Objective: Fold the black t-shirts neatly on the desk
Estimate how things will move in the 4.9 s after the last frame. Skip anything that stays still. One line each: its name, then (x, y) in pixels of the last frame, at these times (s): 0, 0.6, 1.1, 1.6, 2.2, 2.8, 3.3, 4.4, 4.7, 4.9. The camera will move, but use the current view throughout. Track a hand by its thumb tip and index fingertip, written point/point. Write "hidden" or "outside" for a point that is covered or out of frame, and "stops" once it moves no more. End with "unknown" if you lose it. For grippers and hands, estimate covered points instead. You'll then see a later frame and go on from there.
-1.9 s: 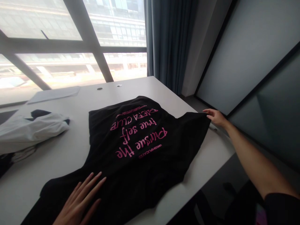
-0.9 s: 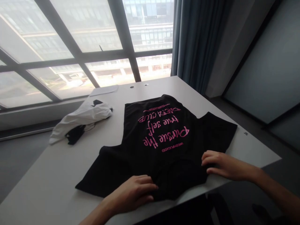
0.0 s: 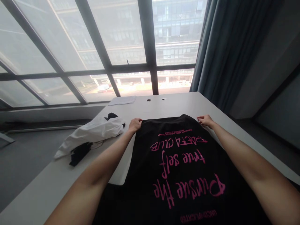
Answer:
left hand: (141, 122)/(143, 122) (142, 122)/(142, 121) (141, 121)/(142, 121) (141, 121)/(142, 120) (137, 120)/(138, 118) (139, 119)/(138, 118) (138, 118)/(135, 117) (156, 177)/(158, 160) (155, 196)/(158, 175) (157, 217)/(162, 192)
right hand: (195, 121)/(195, 120) (185, 119)/(185, 116) (190, 114)/(190, 111) (198, 107)/(197, 103) (191, 114)/(195, 114) (196, 113)/(197, 112) (201, 115)/(198, 114) (213, 153)/(210, 143) (213, 169)/(208, 154) (210, 188)/(203, 169)

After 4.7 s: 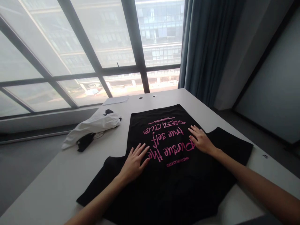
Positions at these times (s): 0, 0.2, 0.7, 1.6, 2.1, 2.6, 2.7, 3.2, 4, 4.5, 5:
left hand: (149, 159)/(150, 146) (150, 170)/(153, 155) (148, 175)/(150, 160) (155, 173)/(161, 159) (156, 176)/(161, 159) (161, 181)/(165, 161) (162, 183)/(166, 163) (168, 183)/(173, 165) (166, 183)/(172, 166) (165, 179)/(170, 163) (172, 208)/(174, 198)
right hand: (189, 137)/(186, 129) (187, 150)/(183, 140) (177, 157)/(173, 146) (189, 150)/(184, 141) (187, 153)/(182, 142) (182, 161)/(176, 148) (182, 164)/(175, 151) (179, 155)/(175, 144) (193, 135)/(189, 132) (213, 126)/(202, 127) (196, 183)/(197, 180)

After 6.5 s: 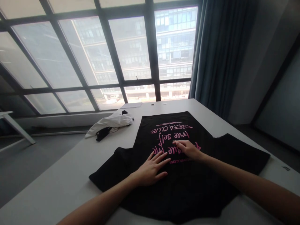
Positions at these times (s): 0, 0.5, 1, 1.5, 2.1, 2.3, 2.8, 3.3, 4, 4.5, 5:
left hand: (167, 175)/(172, 159) (166, 174)/(171, 158) (164, 178)/(170, 161) (160, 117)/(161, 117) (159, 113)/(161, 113) (144, 113)/(145, 112) (154, 113)/(157, 113) (146, 112)/(150, 110) (141, 117)/(145, 114) (139, 122)/(143, 120) (152, 130)/(157, 128)
right hand: (176, 143)/(172, 144) (202, 115)/(195, 115) (195, 112)/(190, 111) (179, 111)/(174, 113) (179, 110)/(174, 111) (192, 109)/(186, 108) (177, 110)/(172, 111) (181, 108)/(176, 108) (194, 111)/(189, 110) (200, 117)/(196, 116) (181, 130)/(176, 131)

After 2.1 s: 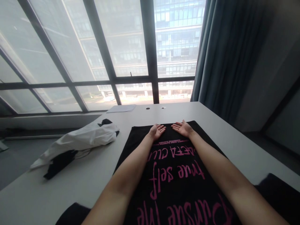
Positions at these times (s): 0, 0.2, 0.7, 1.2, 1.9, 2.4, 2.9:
left hand: (156, 124)/(159, 123) (134, 124)/(136, 122) (148, 123)/(153, 122) (137, 122)/(142, 119) (129, 132)/(135, 126) (123, 143)/(129, 138) (142, 160)/(151, 156)
right hand: (183, 120)/(176, 121) (201, 119)/(193, 117) (180, 120)/(174, 121) (186, 118)/(180, 117) (206, 125)/(199, 122) (219, 138)/(211, 135) (192, 166)/(182, 164)

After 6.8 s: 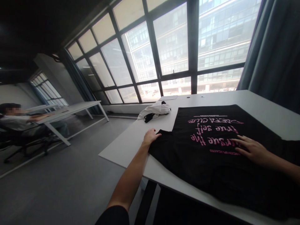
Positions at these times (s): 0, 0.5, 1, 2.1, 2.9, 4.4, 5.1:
left hand: (160, 134)/(155, 133) (156, 135)/(154, 136) (154, 134)/(151, 137) (181, 142)/(180, 134) (180, 142)/(179, 133) (156, 137)/(159, 134) (161, 145)/(164, 140)

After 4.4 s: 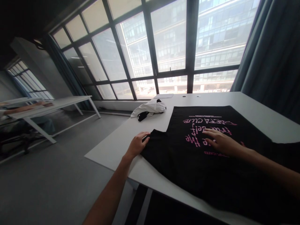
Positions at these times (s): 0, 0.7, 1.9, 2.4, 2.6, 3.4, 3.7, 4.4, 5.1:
left hand: (150, 138)/(152, 134) (154, 147)/(158, 141) (143, 142)/(141, 141) (143, 138)/(143, 137) (149, 136)/(149, 134) (183, 134)/(184, 131) (189, 140)/(189, 135) (177, 133)/(178, 135) (168, 132)/(169, 131)
right hand: (205, 139)/(201, 133) (158, 145)/(155, 138) (158, 145)/(156, 139) (161, 137)/(158, 135) (161, 131)/(160, 132) (173, 128)/(172, 125) (177, 130)/(174, 127) (179, 132)/(176, 130) (179, 132)/(178, 130)

